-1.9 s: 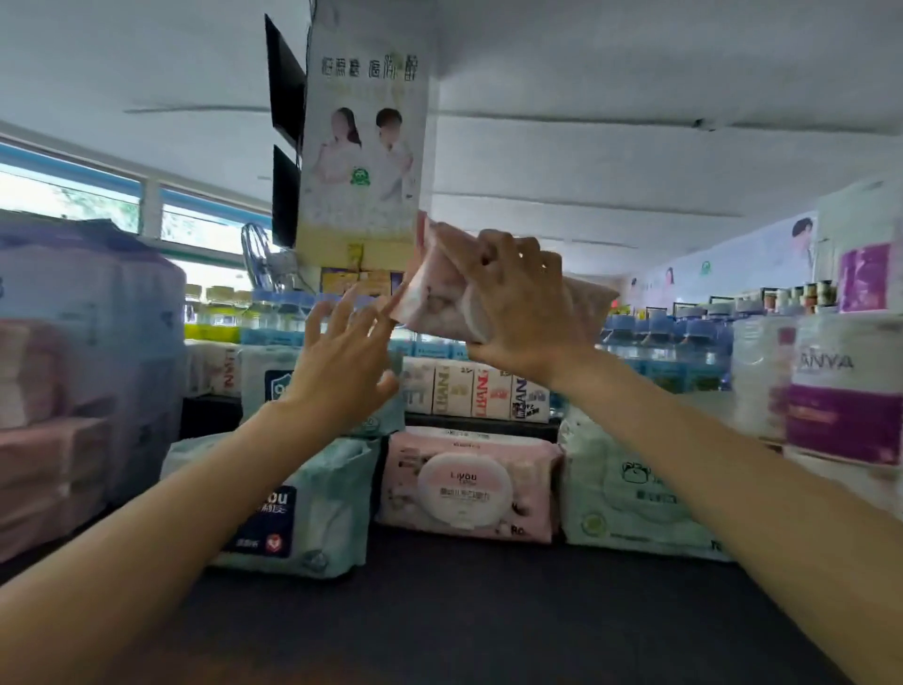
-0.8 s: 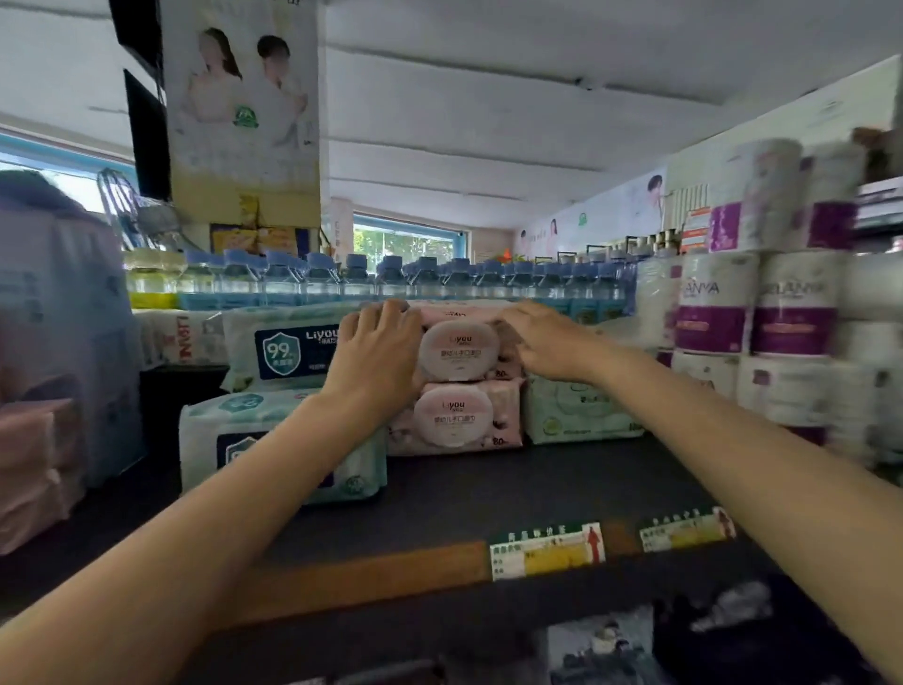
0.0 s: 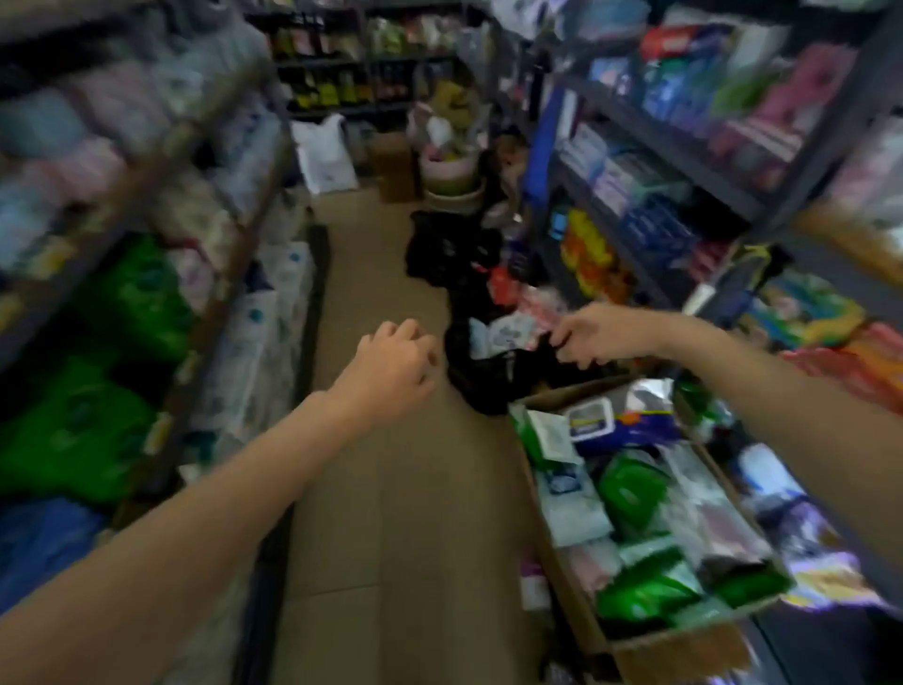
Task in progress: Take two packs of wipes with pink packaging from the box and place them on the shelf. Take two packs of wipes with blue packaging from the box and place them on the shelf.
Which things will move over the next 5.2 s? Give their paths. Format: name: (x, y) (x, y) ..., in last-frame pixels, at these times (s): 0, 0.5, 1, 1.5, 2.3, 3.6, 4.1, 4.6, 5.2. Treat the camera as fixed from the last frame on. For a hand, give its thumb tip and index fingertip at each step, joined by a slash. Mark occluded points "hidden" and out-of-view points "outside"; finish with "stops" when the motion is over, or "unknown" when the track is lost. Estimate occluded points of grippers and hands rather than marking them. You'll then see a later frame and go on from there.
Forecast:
light blue Liyou wipes pack: (569, 497) (569, 497) (569, 497) (569, 497) (579, 495) (68, 137) hidden hidden hidden
left hand: (434, 371)/(436, 350) (603, 427)/(602, 419) (577, 435)/(575, 427) (553, 466)/(552, 457) (549, 498)/(539, 484) (126, 222)/(6, 138) unknown
right hand: (562, 353)/(553, 353) (695, 442)/(684, 430) (641, 422)/(671, 401) (589, 488)/(576, 459) (603, 531)/(579, 512) outside unknown

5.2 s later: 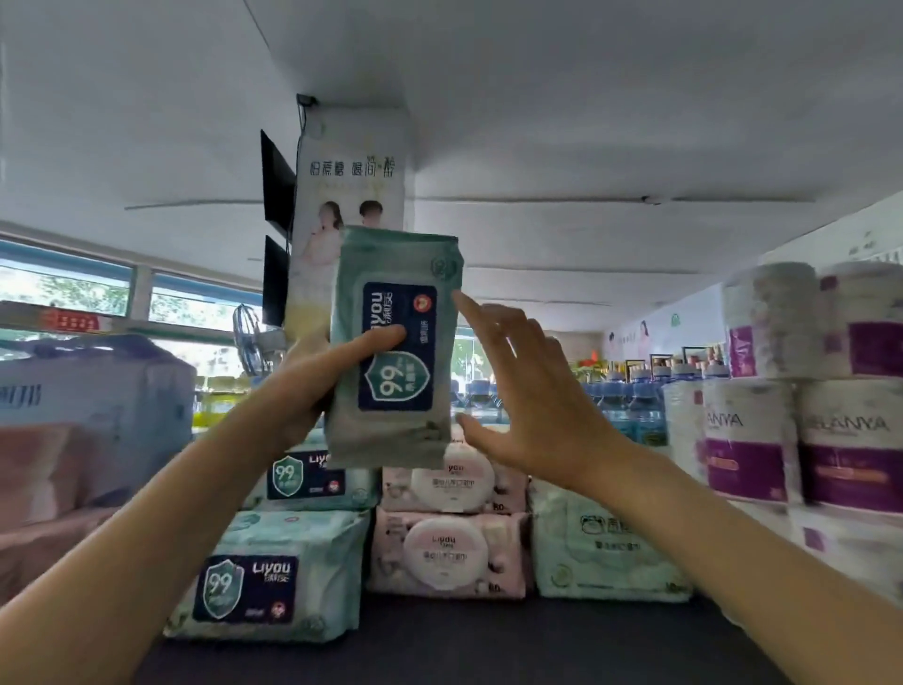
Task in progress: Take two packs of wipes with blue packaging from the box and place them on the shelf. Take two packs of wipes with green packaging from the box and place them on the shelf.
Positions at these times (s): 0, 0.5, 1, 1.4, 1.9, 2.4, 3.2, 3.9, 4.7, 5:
light blue Liyou wipes pack: (395, 350) (263, 422) (256, 475) (253, 474) (214, 486) stops
left hand: (415, 340)/(403, 327) (309, 417)/(314, 356) (253, 493)/(287, 418) (267, 491)/(307, 420) (328, 482)/(362, 439) unknown
right hand: (451, 414)/(452, 287) (315, 467)/(336, 352) (284, 565)/(313, 441) (292, 522)/(304, 423) (365, 504)/(376, 439) unknown

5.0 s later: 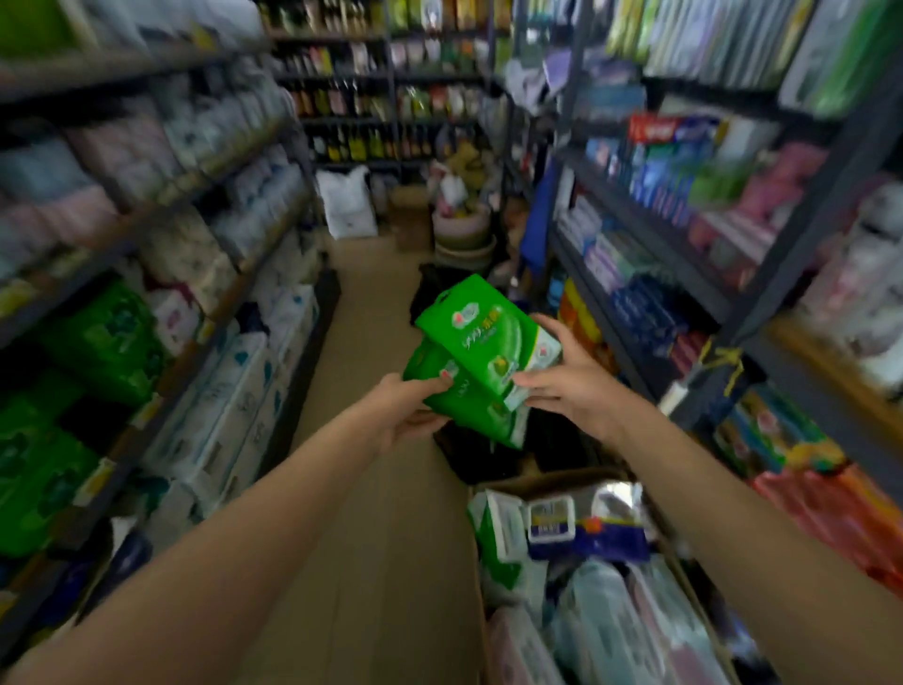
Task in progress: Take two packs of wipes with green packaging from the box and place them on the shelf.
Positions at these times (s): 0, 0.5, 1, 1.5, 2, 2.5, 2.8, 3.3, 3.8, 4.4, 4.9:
green wipes pack: (459, 395) (98, 348) hidden hidden hidden hidden hidden hidden hidden hidden hidden
green wipes pack: (488, 339) (172, 276) hidden hidden hidden hidden hidden hidden hidden hidden hidden
green wipes pack: outside outside outside outside outside outside outside outside outside outside (564, 647)
left hand: (455, 382)/(443, 384) (62, 303)/(61, 316) unknown
right hand: (509, 384)/(519, 324) (182, 290)/(184, 268) unknown

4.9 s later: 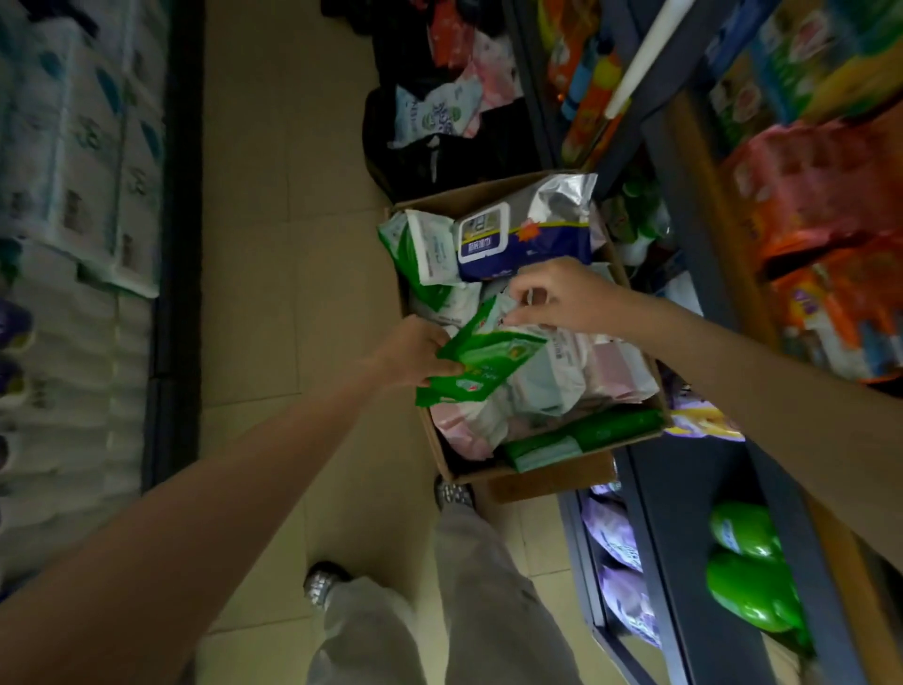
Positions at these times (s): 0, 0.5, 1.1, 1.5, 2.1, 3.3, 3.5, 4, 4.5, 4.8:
green wipes pack: (480, 360) (430, 383) (247, 110) hidden hidden hidden hidden hidden hidden hidden
green wipes pack: (567, 442) (536, 443) (465, 141) hidden hidden hidden hidden hidden hidden hidden
left hand: (461, 370)/(447, 357) (415, 373)/(401, 368) (247, 111)/(243, 149) outside unknown
right hand: (502, 319)/(520, 314) (552, 425)/(536, 422) outside/(459, 9) unknown

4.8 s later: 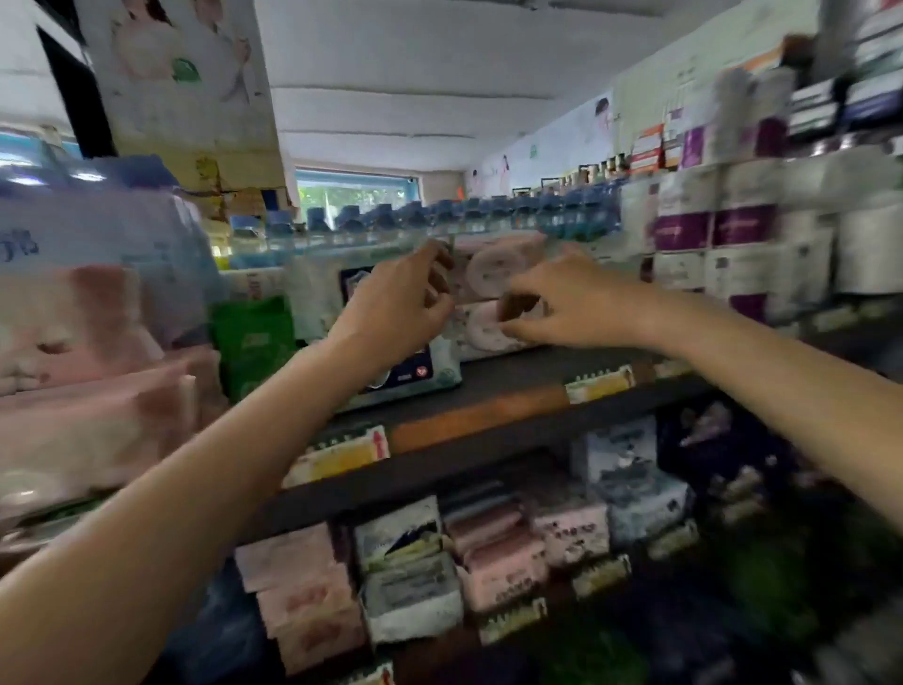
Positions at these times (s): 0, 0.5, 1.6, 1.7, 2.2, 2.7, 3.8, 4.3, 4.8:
green wipes pack: hidden hidden hidden hidden hidden hidden outside (792, 533) (395, 341)
green wipes pack: hidden hidden hidden hidden hidden hidden outside outside (479, 328)
left hand: (450, 292)/(454, 265) outside unknown

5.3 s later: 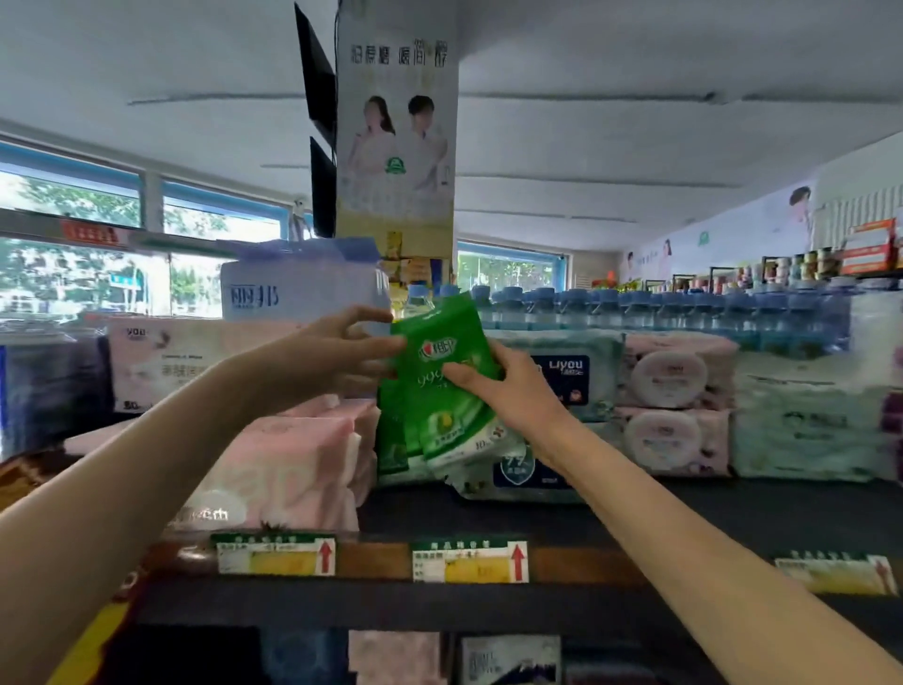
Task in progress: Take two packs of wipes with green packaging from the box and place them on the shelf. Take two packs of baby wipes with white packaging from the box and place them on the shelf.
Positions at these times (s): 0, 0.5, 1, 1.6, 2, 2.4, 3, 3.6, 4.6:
green wipes pack: (449, 384) (411, 432) (407, 451) hidden hidden hidden hidden hidden hidden
left hand: (410, 346)/(409, 330) (392, 411)/(390, 372) (416, 382)/(435, 363) outside unknown
right hand: (443, 367)/(446, 355) (412, 432)/(436, 393) (475, 417)/(494, 426) unknown

